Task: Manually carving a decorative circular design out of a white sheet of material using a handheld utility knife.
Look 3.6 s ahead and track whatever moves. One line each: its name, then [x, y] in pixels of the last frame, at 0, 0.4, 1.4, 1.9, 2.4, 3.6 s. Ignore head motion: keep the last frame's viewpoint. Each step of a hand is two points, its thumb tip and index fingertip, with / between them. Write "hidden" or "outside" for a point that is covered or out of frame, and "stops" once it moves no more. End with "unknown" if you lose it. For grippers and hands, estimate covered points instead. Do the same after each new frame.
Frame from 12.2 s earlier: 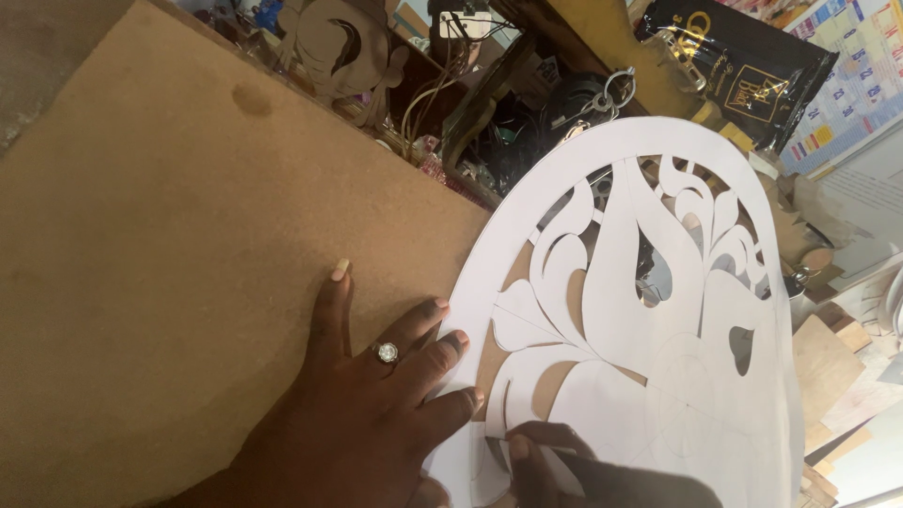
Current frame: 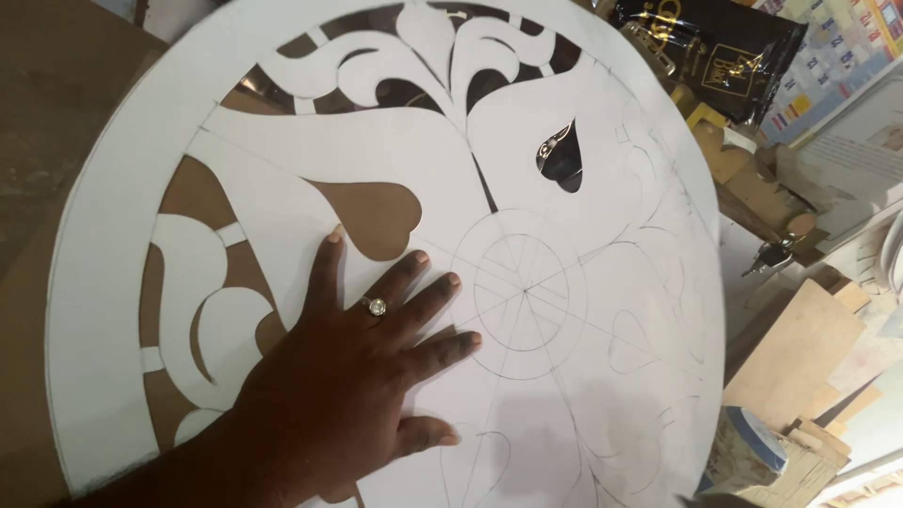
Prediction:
flat metal utility knife: hidden [570, 479] [579, 463] [588, 460] [588, 449] [601, 432]

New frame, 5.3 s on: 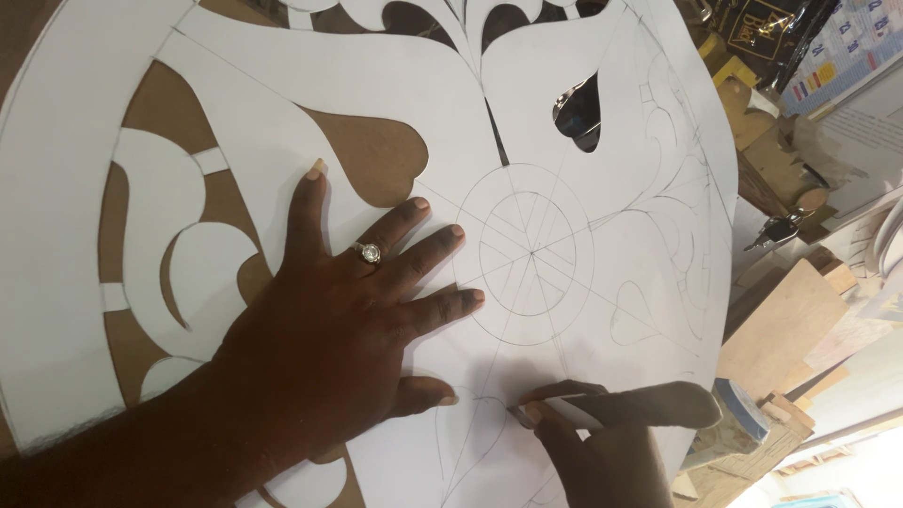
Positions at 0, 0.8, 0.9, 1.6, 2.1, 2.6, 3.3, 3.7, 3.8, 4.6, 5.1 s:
white circular sheet with cut-out design: [532, 253] [539, 245] [534, 225] [525, 190] stops
flat metal utility knife: [612, 409] [616, 438] [616, 441] [628, 378] [623, 345] [634, 349] [631, 352] [631, 354] [631, 354] [628, 359] [626, 375]
left hand: [445, 397]/[471, 296] [452, 409]/[479, 303] [450, 413]/[476, 311] [451, 417]/[478, 317] [446, 432]/[481, 312] [451, 424]/[481, 304] stops

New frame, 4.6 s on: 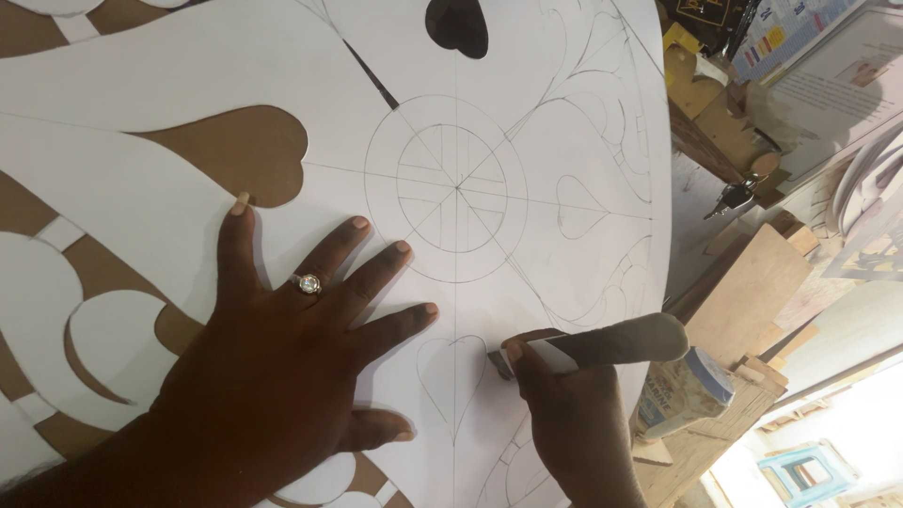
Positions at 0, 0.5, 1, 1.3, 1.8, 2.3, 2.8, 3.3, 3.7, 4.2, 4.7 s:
flat metal utility knife: [590, 347] [590, 364] [587, 377] [586, 383] [583, 392] [580, 403] [577, 410] [574, 421] [573, 430] [567, 441] [565, 452]
right hand: [510, 340]/[513, 361] [512, 349]/[509, 371] [511, 359]/[508, 386] [510, 363]/[508, 399] [507, 370]/[504, 390] [505, 377]/[502, 399] [502, 384]/[499, 405] [498, 396]/[493, 414] [495, 403]/[491, 418] [491, 418]/[493, 428] [487, 430]/[490, 437]

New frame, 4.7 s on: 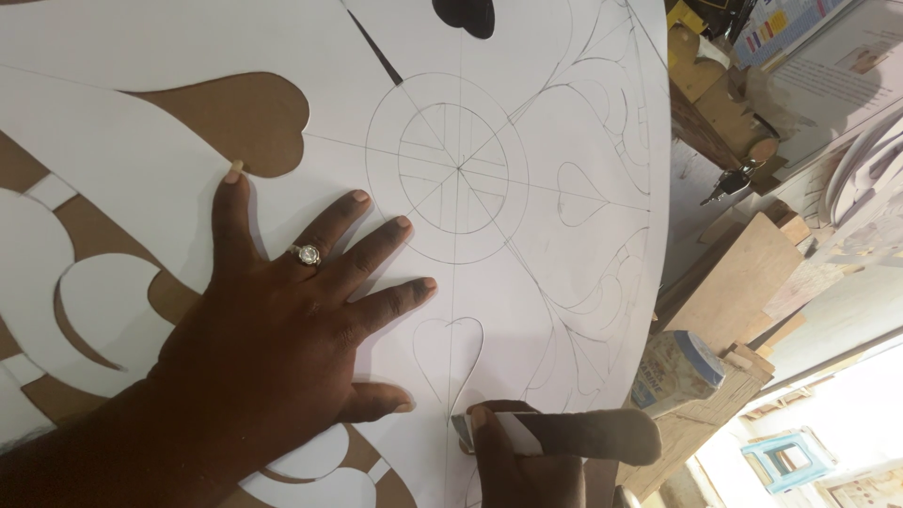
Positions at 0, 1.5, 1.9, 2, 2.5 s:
white circular sheet with cut-out design: [459, 168] [460, 157] [402, 177] [393, 184] [396, 198]
flat metal utility knife: [556, 432] hidden hidden [625, 396] [573, 415]
left hand: [406, 409]/[421, 284] [411, 400]/[421, 287] [416, 431]/[409, 319] [420, 434]/[409, 321] [434, 426]/[419, 332]

